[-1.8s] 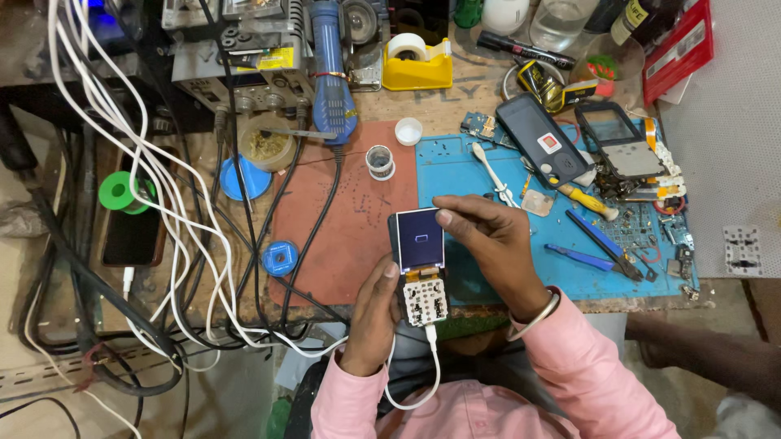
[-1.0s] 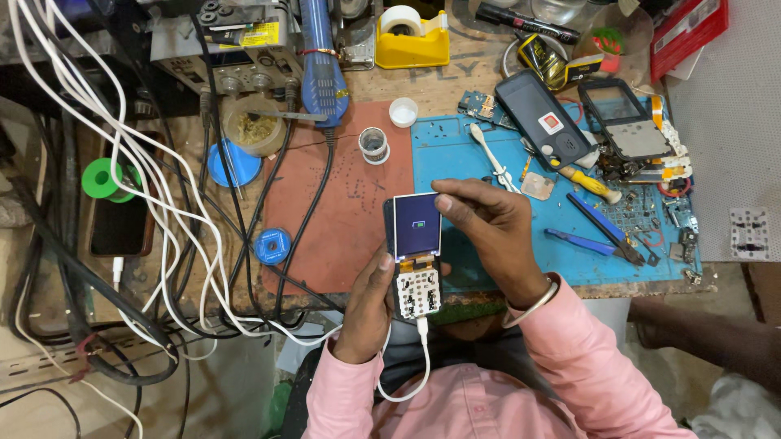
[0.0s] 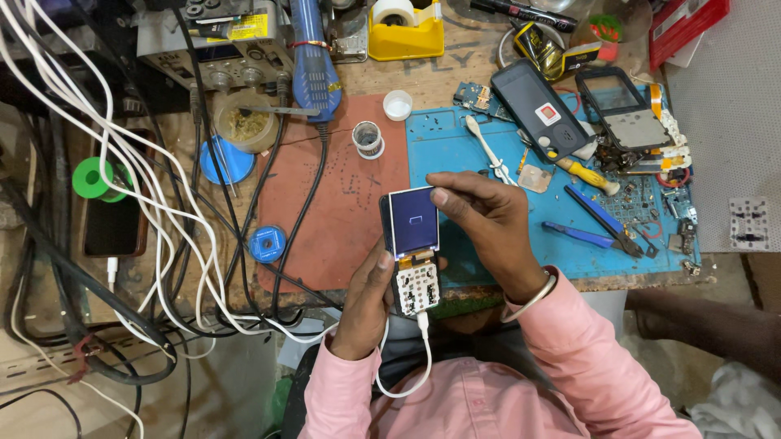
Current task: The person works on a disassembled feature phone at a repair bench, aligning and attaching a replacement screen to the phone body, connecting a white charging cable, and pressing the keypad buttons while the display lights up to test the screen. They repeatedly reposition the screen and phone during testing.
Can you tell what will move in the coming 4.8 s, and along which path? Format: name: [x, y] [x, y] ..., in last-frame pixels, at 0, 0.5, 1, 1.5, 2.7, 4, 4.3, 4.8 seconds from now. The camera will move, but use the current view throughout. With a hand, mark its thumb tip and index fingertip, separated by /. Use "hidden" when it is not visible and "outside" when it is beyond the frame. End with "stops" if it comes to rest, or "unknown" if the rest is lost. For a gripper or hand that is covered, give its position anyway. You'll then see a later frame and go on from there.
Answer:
left hand: [382, 250]/[416, 224] [383, 249]/[414, 222] [383, 250]/[415, 223] [383, 250]/[414, 223] [384, 251]/[413, 223] [387, 253]/[415, 221] [393, 258]/[413, 221] [432, 282]/[413, 224]

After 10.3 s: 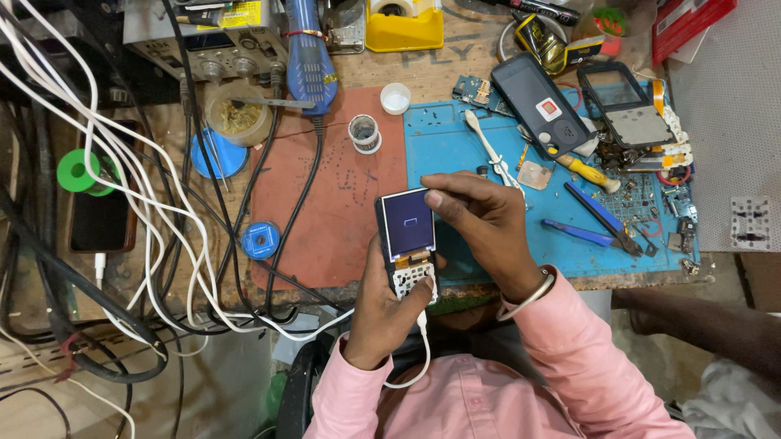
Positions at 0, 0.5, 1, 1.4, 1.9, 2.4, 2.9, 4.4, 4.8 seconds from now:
left hand: [427, 282]/[411, 226] [428, 286]/[410, 227] [433, 303]/[404, 220] [427, 295]/[406, 221] [423, 289]/[407, 225] [430, 305]/[408, 224] [429, 302]/[402, 219] [427, 279]/[408, 226] [425, 274]/[405, 227]
right hand: [434, 200]/[427, 181] [433, 201]/[426, 182] [433, 200]/[427, 181] [432, 200]/[426, 181] [432, 200]/[426, 181] [433, 200]/[426, 180] [433, 200]/[427, 181] [430, 209]/[425, 181] [444, 202]/[445, 172]

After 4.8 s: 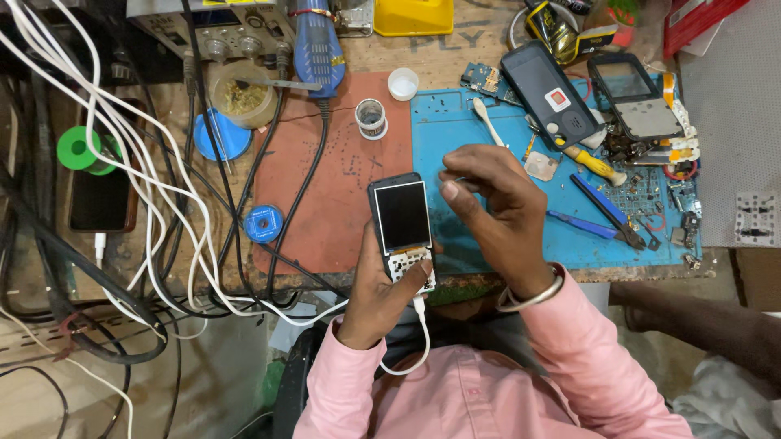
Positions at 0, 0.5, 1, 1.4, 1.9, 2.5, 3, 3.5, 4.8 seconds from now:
white-edged replacement screen: [402, 216] [360, 208] [374, 212] [389, 205] [380, 215] [384, 201] [385, 203] [369, 188] [394, 198]
feature phone body with exposed white keypad: [408, 259] [397, 240] [412, 241] [420, 237] [415, 235] [413, 232] [412, 234] [407, 230] [404, 241]
white charging cable: [403, 372] [442, 347] [444, 347] [444, 346] [450, 332] [440, 348] [439, 348] [441, 351] [429, 367]
left hand: [427, 263]/[408, 216] [368, 250]/[365, 201] [376, 254]/[387, 212] [384, 254]/[384, 205] [385, 262]/[352, 178] [406, 231]/[359, 176] [403, 233]/[366, 181] [369, 198]/[346, 168] [381, 211]/[366, 168]
right hand: [448, 191]/[450, 161] [443, 292]/[460, 253] [421, 298]/[457, 216] [422, 276]/[442, 210] [424, 267]/[431, 210] [407, 267]/[431, 209] [405, 268]/[429, 210] [411, 279]/[431, 216] [412, 291]/[423, 237]

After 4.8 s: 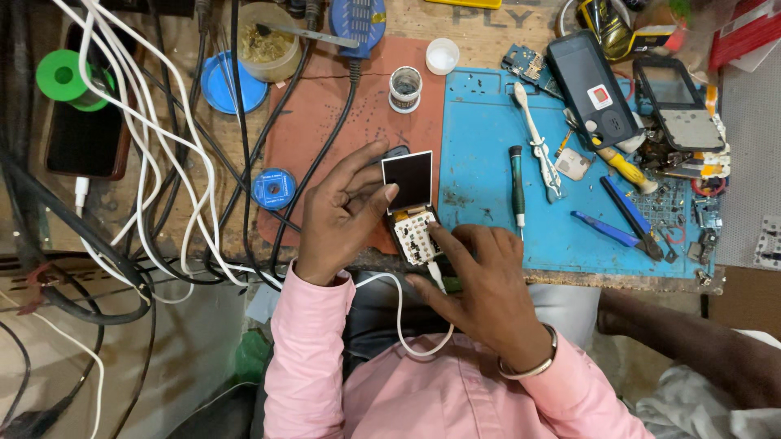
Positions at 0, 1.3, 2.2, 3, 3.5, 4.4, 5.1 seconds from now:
right hand: [416, 279]/[435, 225] [416, 276]/[436, 227] [435, 287]/[439, 229] [436, 282]/[438, 226] stops

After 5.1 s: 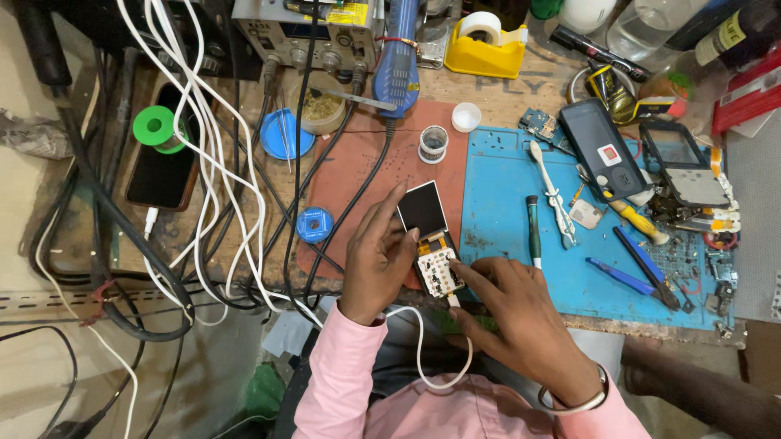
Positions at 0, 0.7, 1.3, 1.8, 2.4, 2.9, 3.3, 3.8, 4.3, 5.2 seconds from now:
left hand: [417, 233]/[404, 183] [412, 229]/[397, 178] [423, 274]/[410, 253] [438, 273]/[400, 249] [444, 296]/[437, 269] [455, 303]/[436, 270] stops
right hand: [458, 317]/[453, 261] [456, 318]/[452, 261] [458, 319]/[453, 262] [457, 320]/[453, 262] [458, 319]/[454, 262] [467, 326]/[455, 263] [468, 320]/[459, 262] [466, 291]/[462, 257] [403, 226]/[435, 177] [443, 237]/[437, 190]

